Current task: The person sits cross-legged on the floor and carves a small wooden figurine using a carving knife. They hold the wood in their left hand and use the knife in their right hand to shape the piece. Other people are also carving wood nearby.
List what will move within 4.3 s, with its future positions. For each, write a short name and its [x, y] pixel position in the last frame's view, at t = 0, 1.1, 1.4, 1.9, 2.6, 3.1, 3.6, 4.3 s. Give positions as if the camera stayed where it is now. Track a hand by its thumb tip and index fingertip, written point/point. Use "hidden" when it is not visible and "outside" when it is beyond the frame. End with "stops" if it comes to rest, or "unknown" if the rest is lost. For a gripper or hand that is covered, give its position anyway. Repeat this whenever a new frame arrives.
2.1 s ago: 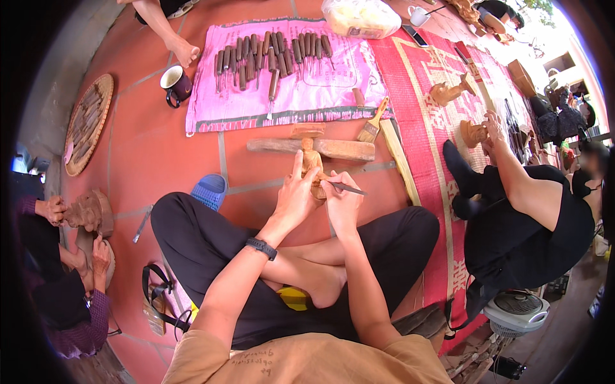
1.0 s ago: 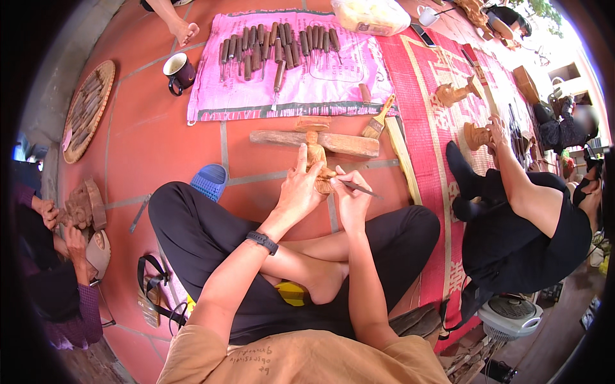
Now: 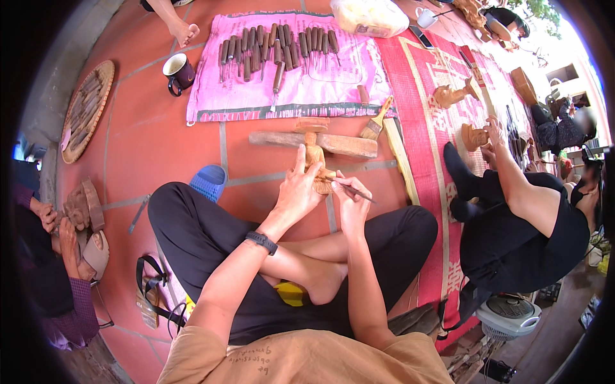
left hand: [325, 192]/[320, 163] [321, 195]/[318, 164] [322, 194]/[319, 162] [322, 195]/[318, 164] [316, 197]/[316, 165] [312, 198]/[314, 165] [311, 195]/[314, 163] [302, 195]/[310, 165]
right hand: [334, 184]/[336, 185] [340, 184]/[342, 184] [339, 184]/[340, 185] [336, 184]/[336, 184] [346, 181]/[347, 180] [343, 181]/[344, 181] [341, 180]/[342, 181] [330, 183]/[334, 186]

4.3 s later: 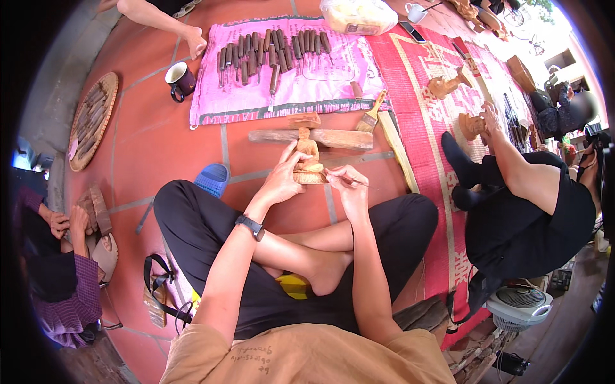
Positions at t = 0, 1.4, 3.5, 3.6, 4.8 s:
thin metal carving knife: [347, 179] [356, 177] [356, 160] [350, 160] [360, 163]
left hand: [302, 188]/[308, 159] [305, 187]/[311, 159] [322, 187]/[314, 157] stops
right hand: [328, 175]/[331, 177] [333, 172]/[334, 173] [335, 160]/[340, 165] stops

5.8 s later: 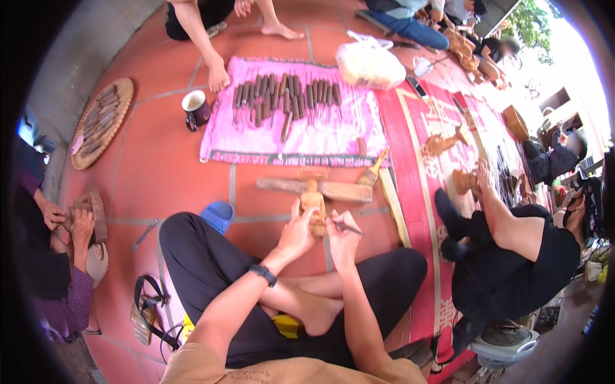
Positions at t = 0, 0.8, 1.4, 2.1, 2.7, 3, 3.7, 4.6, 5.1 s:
thin metal carving knife: [346, 227] [355, 223] [354, 223] [346, 222] [344, 223] [360, 224] [359, 217] stops
right hand: [328, 220]/[333, 223] [336, 216]/[341, 222] [334, 217]/[341, 220] [328, 218]/[333, 221] [327, 218]/[333, 224] [340, 214]/[342, 217] [343, 208]/[344, 209] [336, 211]/[340, 215] [339, 212]/[342, 215]

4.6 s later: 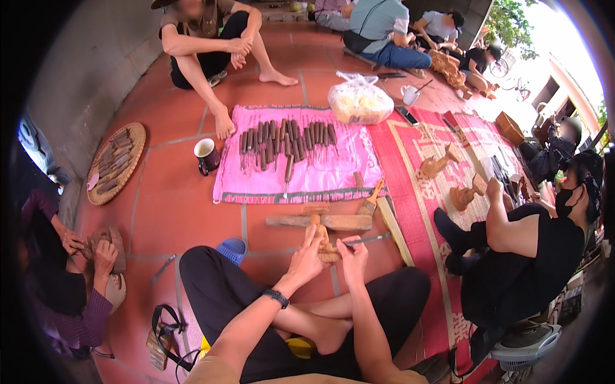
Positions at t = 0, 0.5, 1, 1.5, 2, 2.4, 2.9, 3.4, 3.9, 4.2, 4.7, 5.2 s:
thin metal carving knife: [360, 241] [362, 240] [359, 240] [351, 239] [354, 238] [345, 239] [362, 235] [354, 237] [350, 241] [356, 241] [364, 241] [342, 242]

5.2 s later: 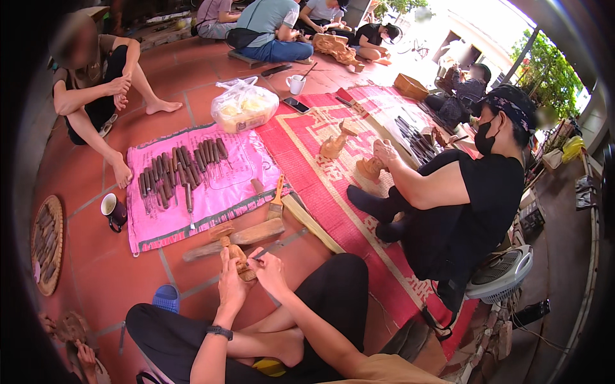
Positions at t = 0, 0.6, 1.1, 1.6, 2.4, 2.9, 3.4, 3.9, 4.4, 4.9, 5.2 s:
thin metal carving knife: [261, 253] [267, 251] [279, 250] [273, 252] [281, 251] [274, 255] [270, 257] [274, 251] [264, 253] [280, 246] [279, 246]
right hand: [253, 260]/[254, 262] [253, 258]/[253, 259] [261, 252]/[261, 254] [259, 259]/[259, 262] [262, 255]/[263, 255] [258, 259]/[263, 260] [255, 260]/[261, 264] [256, 256]/[263, 259] [252, 259]/[258, 258] [262, 253]/[266, 254] [259, 253]/[267, 253]

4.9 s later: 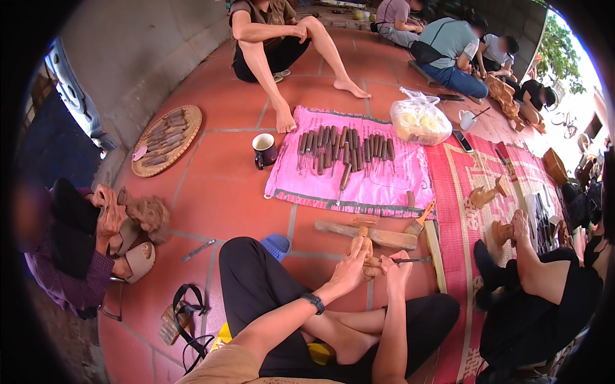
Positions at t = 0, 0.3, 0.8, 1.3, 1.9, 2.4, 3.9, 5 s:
thin metal carving knife: [403, 260] [403, 259] [403, 265] [391, 265] [401, 268] [401, 268] [397, 269] [394, 270]

